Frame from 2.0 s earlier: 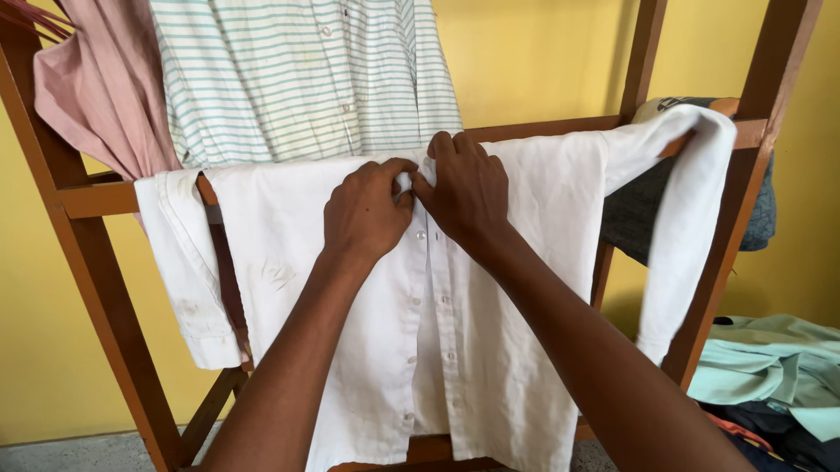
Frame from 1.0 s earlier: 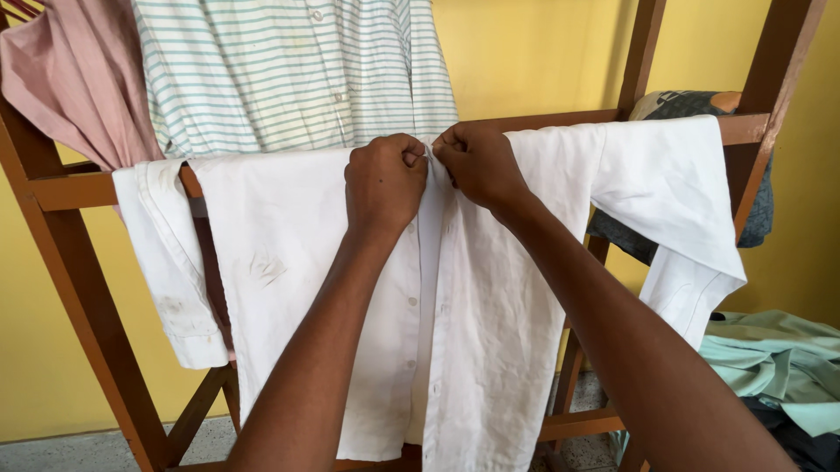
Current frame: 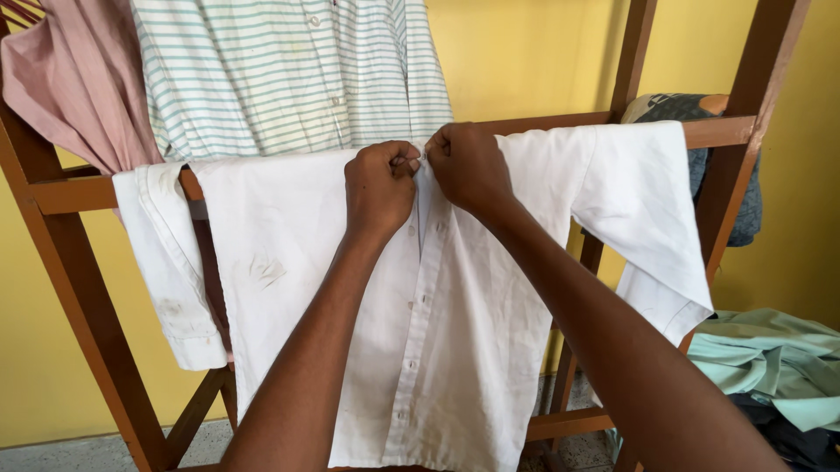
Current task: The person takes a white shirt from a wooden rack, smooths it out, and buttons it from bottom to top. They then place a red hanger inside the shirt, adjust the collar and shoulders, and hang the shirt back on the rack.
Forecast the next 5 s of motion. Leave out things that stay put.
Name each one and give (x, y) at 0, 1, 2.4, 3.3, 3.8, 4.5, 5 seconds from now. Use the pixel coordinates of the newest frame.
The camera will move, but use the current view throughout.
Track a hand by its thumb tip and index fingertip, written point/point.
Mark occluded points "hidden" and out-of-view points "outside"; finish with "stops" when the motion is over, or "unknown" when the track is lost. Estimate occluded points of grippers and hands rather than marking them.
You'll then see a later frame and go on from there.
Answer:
left hand: (406, 162)/(416, 154) (417, 166)/(399, 129) (234, 155)/(231, 139) (346, 140)/(347, 144) (399, 155)/(385, 149) (403, 157)/(385, 156) (406, 164)/(385, 157)
right hand: (434, 146)/(436, 158) (423, 147)/(419, 157) (614, 100)/(625, 107) (601, 93)/(614, 97) (637, 216)/(648, 232) (608, 115)/(618, 103) (623, 140)/(630, 128)

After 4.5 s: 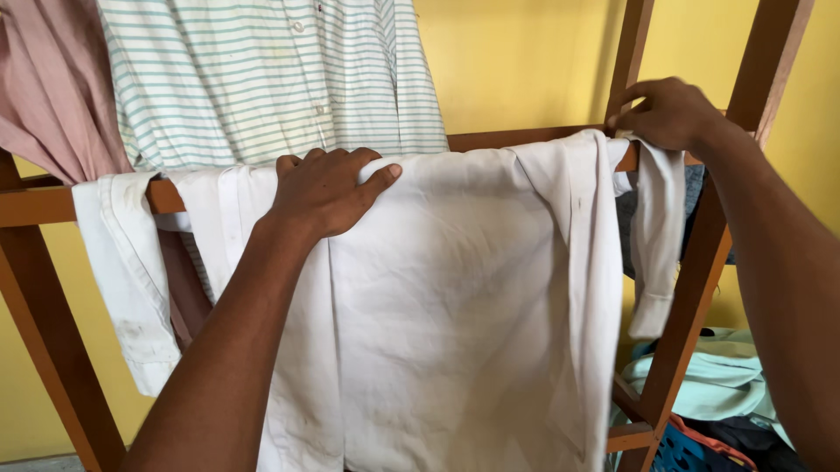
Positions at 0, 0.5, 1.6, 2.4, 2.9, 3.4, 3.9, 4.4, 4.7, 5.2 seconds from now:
white button-up shirt: (420, 308) (410, 306) (427, 364) hidden hidden hidden hidden hidden hidden hidden
left hand: (395, 174)/(376, 170) (398, 181)/(375, 171) (181, 165)/(177, 123) unknown
right hand: (610, 127)/(620, 114) (625, 154)/(632, 140) (481, 81)/(488, 76) outside outside outside outside outside outside unknown

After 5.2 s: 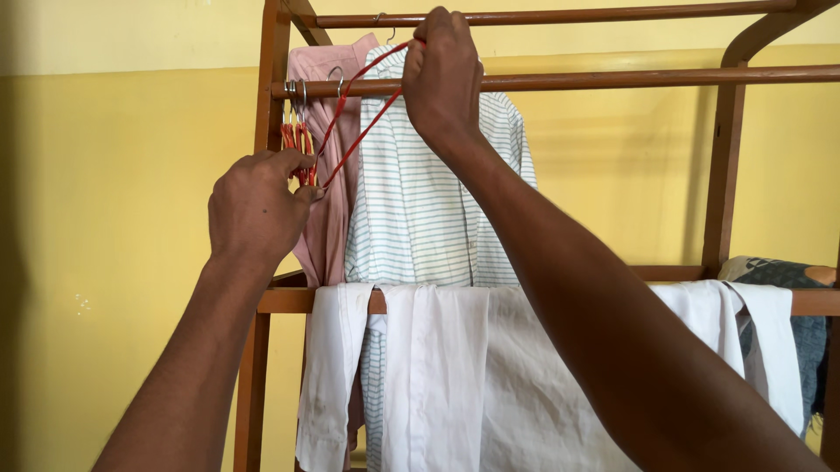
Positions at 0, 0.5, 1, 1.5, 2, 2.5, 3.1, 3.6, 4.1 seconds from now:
white button-up shirt: (525, 387) (525, 387) (525, 387) (525, 387) (525, 387) (525, 387) (525, 387) (525, 439) (523, 453)
red hanger with metal hook: (357, 111) (389, 116) (475, 215) (540, 265) (529, 297) (531, 308) (527, 322) (525, 319) (519, 329)
bunch of red hangers: (297, 148) (300, 151) (293, 179) (305, 224) stops
left hand: (316, 194)/(309, 165) (314, 197)/(309, 170) (316, 239)/(312, 203) (415, 306)/(423, 310) (407, 308)/(421, 300) (404, 315)/(420, 302) (419, 313)/(421, 308) (448, 330)/(445, 310) (469, 332)/(497, 314)
right hand: (419, 40)/(424, 37) (494, 70)/(503, 76) (627, 180)/(629, 190) (697, 242)/(698, 249) (658, 292)/(643, 293) (673, 296)/(651, 284) (602, 332)/(590, 312) (592, 316)/(584, 310) (578, 335)/(565, 314)

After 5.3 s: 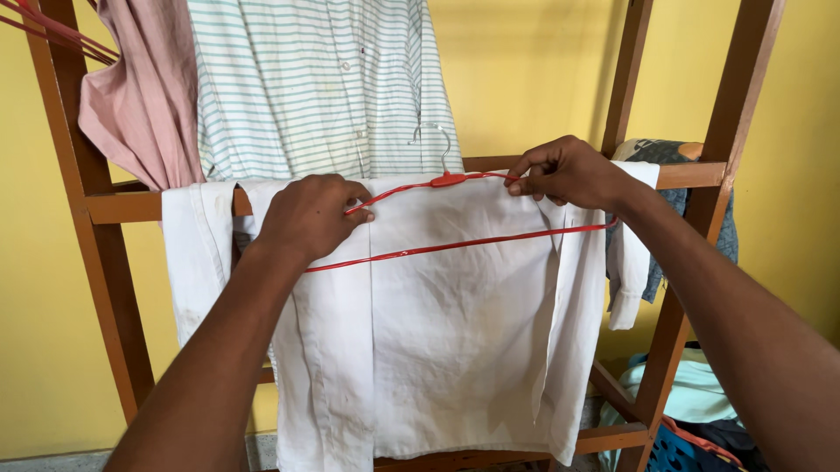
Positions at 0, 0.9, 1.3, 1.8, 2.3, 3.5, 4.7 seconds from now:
white button-up shirt: (427, 321) (427, 321) (427, 321) (431, 318) (427, 313) (433, 312) (446, 315)
red hanger with metal hook: (446, 212) (460, 216) (461, 214) (504, 192) (498, 188) (425, 201) (426, 201)
left hand: (372, 218)/(364, 206) (418, 196)/(417, 200) (410, 183)/(409, 198) (366, 210)/(326, 219) (348, 191)/(336, 193) (370, 186)/(357, 180) (374, 185)/(360, 178)
right hand: (513, 189)/(511, 190) (514, 186)/(533, 213) (512, 181)/(506, 188) (559, 161)/(557, 162) (550, 157)/(552, 159) (470, 177)/(487, 180) (618, 152)/(623, 151)

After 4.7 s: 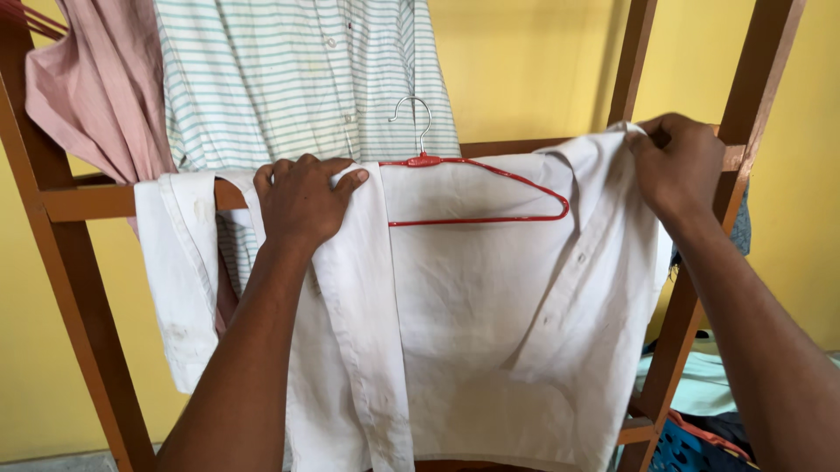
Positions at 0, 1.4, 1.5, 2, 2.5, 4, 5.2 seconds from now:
white button-up shirt: (446, 315) (427, 324) (428, 327) (415, 327) (413, 329) (386, 359) (379, 348)
red hanger with metal hook: (424, 191) (418, 202) (418, 205) (416, 206) (412, 209) (391, 226) (517, 389)
left hand: (366, 174)/(351, 166) (359, 172)/(351, 174) (359, 171)/(350, 173) (358, 174)/(349, 176) (353, 173)/(348, 169) (328, 183)/(333, 179) (368, 125)/(379, 112)
right hand: (636, 135)/(642, 134) (467, 230)/(467, 219) (465, 251)/(463, 239) (476, 226)/(472, 234) (418, 138)/(432, 153) (456, 170)/(464, 181) (406, 321)/(407, 315)

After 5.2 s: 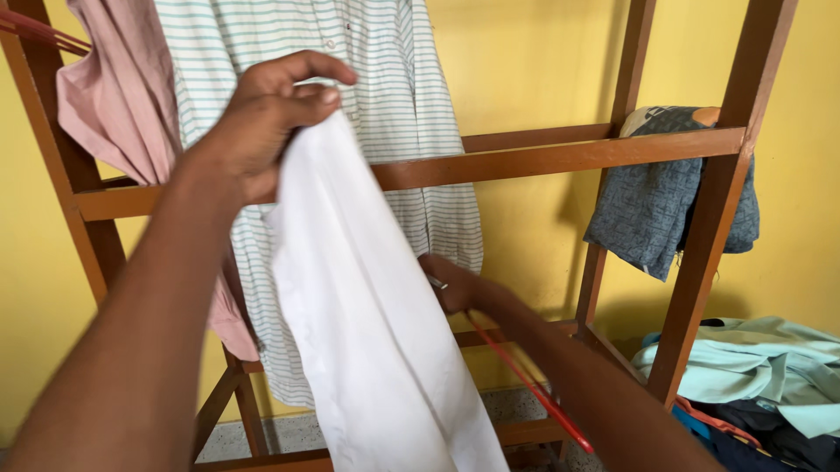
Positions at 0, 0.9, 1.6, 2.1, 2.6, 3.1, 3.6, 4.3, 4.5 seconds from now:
white button-up shirt: (374, 328) (431, 349) (415, 349) (418, 370) (392, 362) (379, 356) (392, 347) (406, 351) (392, 341)
red hanger with metal hook: (518, 367) (542, 301) (518, 249) (505, 243) (497, 239) (478, 252) (462, 252) (455, 246) (440, 231)
left hand: (345, 99)/(355, 85) (428, 255)/(417, 244) (438, 204)/(430, 214) (463, 251)/(441, 256) (422, 230)/(415, 233) (402, 187)/(398, 183) (456, 182)/(446, 161) (400, 216)/(401, 217) (371, 196)/(383, 191)
right hand: (406, 301)/(408, 295) (448, 185)/(460, 188) (492, 122)/(507, 146) (496, 131)/(503, 149) (492, 216)/(503, 196) (447, 233)/(469, 220) (451, 222)/(451, 234) (449, 221)/(463, 232) (487, 195)/(478, 231)

